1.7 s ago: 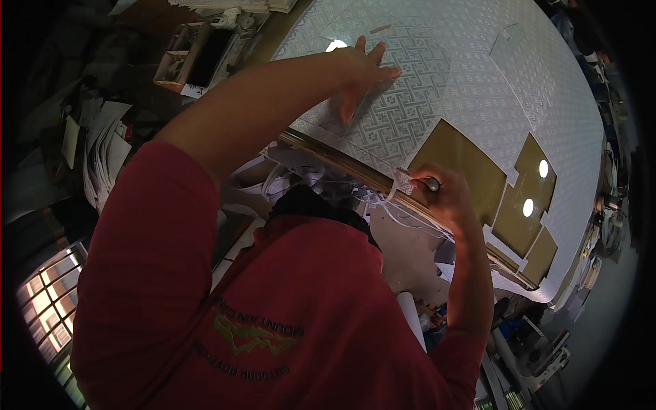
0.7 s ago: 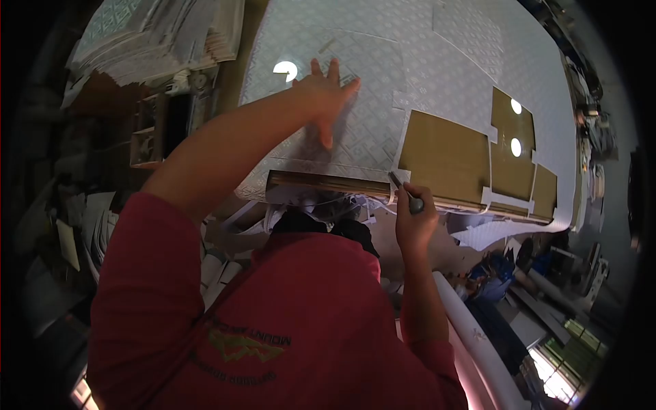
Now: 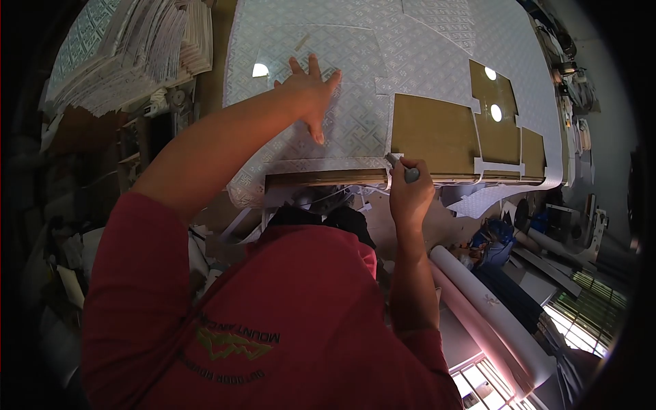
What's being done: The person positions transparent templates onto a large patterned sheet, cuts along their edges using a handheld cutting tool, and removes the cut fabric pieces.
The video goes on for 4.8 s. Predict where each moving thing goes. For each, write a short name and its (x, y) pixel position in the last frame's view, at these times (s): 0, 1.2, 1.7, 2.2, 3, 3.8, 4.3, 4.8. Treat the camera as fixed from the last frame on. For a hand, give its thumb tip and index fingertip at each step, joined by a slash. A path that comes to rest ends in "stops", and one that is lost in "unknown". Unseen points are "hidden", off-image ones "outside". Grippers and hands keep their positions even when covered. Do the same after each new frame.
handheld cutting knife: (404, 168) (418, 103) (405, 92) (401, 105) (384, 97) (416, 72) (411, 71) (403, 75)
right hand: (400, 163)/(403, 163) (406, 105)/(408, 101) (398, 95)/(399, 93) (397, 100)/(401, 98) (378, 94)/(383, 91) (412, 76)/(411, 70) (408, 73)/(406, 68) (397, 77)/(395, 72)

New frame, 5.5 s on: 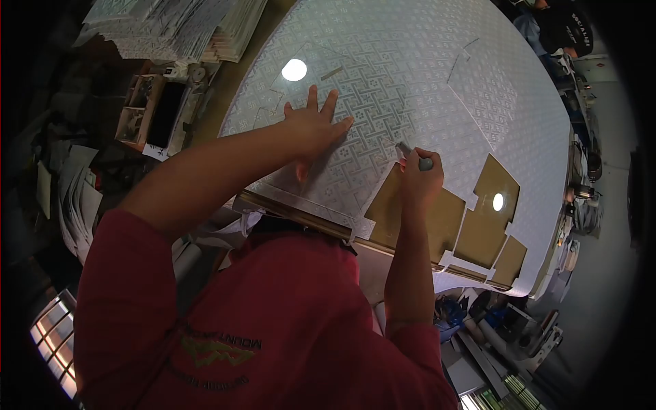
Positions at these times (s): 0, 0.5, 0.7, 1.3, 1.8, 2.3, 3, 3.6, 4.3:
handheld cutting knife: (414, 157) (414, 150) (412, 158) (420, 105) (426, 87) (328, 38) (308, 23) (302, 60) (296, 86)
left hand: (297, 180)/(350, 121) (296, 179)/(350, 119) (298, 178)/(348, 120) (298, 179)/(350, 121) (297, 173)/(347, 122) (310, 167)/(354, 119) (330, 137)/(347, 123) (345, 132)/(343, 112) (355, 148)/(342, 118)
right hand: (412, 152)/(413, 152) (411, 146)/(414, 147) (406, 148)/(410, 149) (411, 101)/(414, 100) (419, 89)/(420, 85) (324, 42)/(325, 38) (311, 31)/(308, 26) (296, 67)/(295, 64) (291, 90)/(294, 85)

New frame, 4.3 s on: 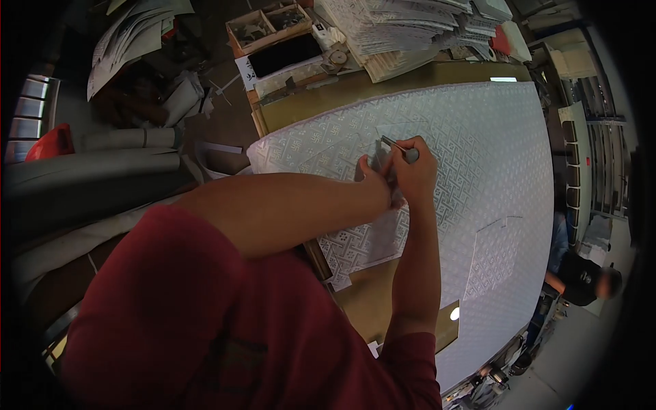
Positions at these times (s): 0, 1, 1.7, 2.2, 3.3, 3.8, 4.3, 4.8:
handheld cutting knife: (401, 149) (410, 143) (390, 133) (395, 155) (378, 147) (381, 125) (312, 149) (420, 181)
left hand: (384, 221)/(393, 191) (393, 211)/(400, 197) (393, 209)/(402, 198) (385, 211)/(388, 184) (360, 216)/(368, 199) (377, 215)/(399, 208) (368, 223)/(399, 208) (389, 211)/(393, 196)
right hand: (395, 148)/(400, 147) (404, 147)/(405, 141) (388, 143)/(391, 137) (390, 154)/(392, 153) (375, 147)/(379, 143) (377, 130)/(381, 125) (315, 159)/(312, 151) (413, 181)/(414, 173)

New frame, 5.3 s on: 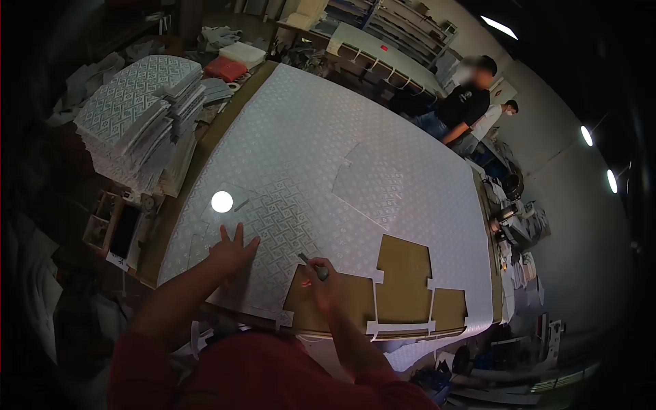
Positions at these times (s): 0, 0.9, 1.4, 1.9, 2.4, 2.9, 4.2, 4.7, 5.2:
left hand: (234, 275)/(259, 240) (209, 273)/(199, 248) stops
right hand: (307, 268)/(308, 262) (295, 291)/(298, 279) stops

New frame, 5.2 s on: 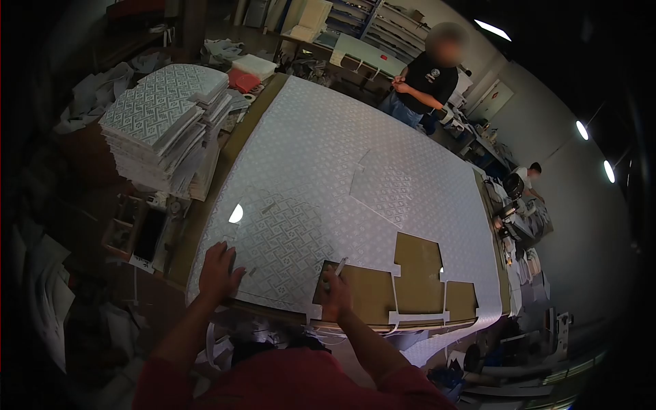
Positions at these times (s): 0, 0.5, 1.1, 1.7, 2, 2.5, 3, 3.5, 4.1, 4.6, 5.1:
handheld cutting knife: (337, 271) (331, 272) (358, 279) (382, 280) (398, 289) (472, 291) (450, 250) (399, 212) (401, 204) (329, 280) (294, 312)
transparent template: (277, 249) (281, 253) (303, 263) (327, 255) (348, 262) (434, 278) (443, 274) stops
large patterned fabric piece: (277, 252) (277, 252) (277, 252) (277, 252) (277, 252) (277, 252) (277, 252) (271, 257) (278, 263) (278, 261) (267, 263)
small patterned fabric piece: (381, 189) (381, 189) (381, 189) (381, 189) (381, 189) (381, 189) (381, 189) (381, 189) (374, 185) (283, 296) (265, 312)
left hand: (242, 272)/(233, 251) (243, 267)/(228, 250) (294, 306)/(279, 286) (298, 329)/(292, 308) (311, 334)/(310, 311) (289, 296)/(277, 278) (252, 272)/(234, 263) (227, 259)/(210, 257) (266, 292)/(260, 282) (216, 301)/(203, 296) (231, 292)/(217, 275)
right hand: (323, 287)/(325, 273) (320, 292)/(323, 277) (350, 279)/(355, 269) (372, 278)/(377, 275) (391, 288)/(400, 286) (466, 286)/(471, 287) (440, 254)/(442, 250) (387, 228)/(389, 219) (392, 219)/(390, 211) (329, 299)/(325, 296) (296, 332)/(292, 328)

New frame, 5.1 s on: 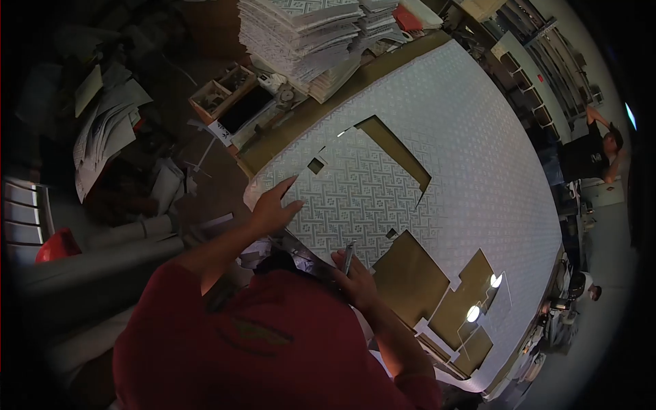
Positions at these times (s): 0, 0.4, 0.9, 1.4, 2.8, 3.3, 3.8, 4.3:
handheld cutting knife: (347, 258) (358, 262) (360, 259) (362, 259) (398, 278) (395, 281) (452, 350) (469, 371)
large patterned fabric piece: (354, 195) (354, 195) (355, 200) (350, 204) outside outside stops
small patterned fabric piece: (318, 241) (318, 240) (314, 250) (323, 255) (247, 17) hidden hidden hidden
left hand: (301, 202)/(296, 178) (298, 210)/(292, 179) (314, 197)/(305, 169) (315, 245)/(318, 232) outside/(222, 1) (334, 241)/(345, 233) (392, 323)/(404, 321) (412, 324)/(424, 315)
right hand: (335, 280)/(335, 273) (340, 279)/(343, 274) (349, 276)/(347, 275) (342, 278)/(346, 274) (368, 284)/(379, 276) (361, 288)/(373, 280) (440, 342)/(447, 344) (465, 361)/(470, 363)

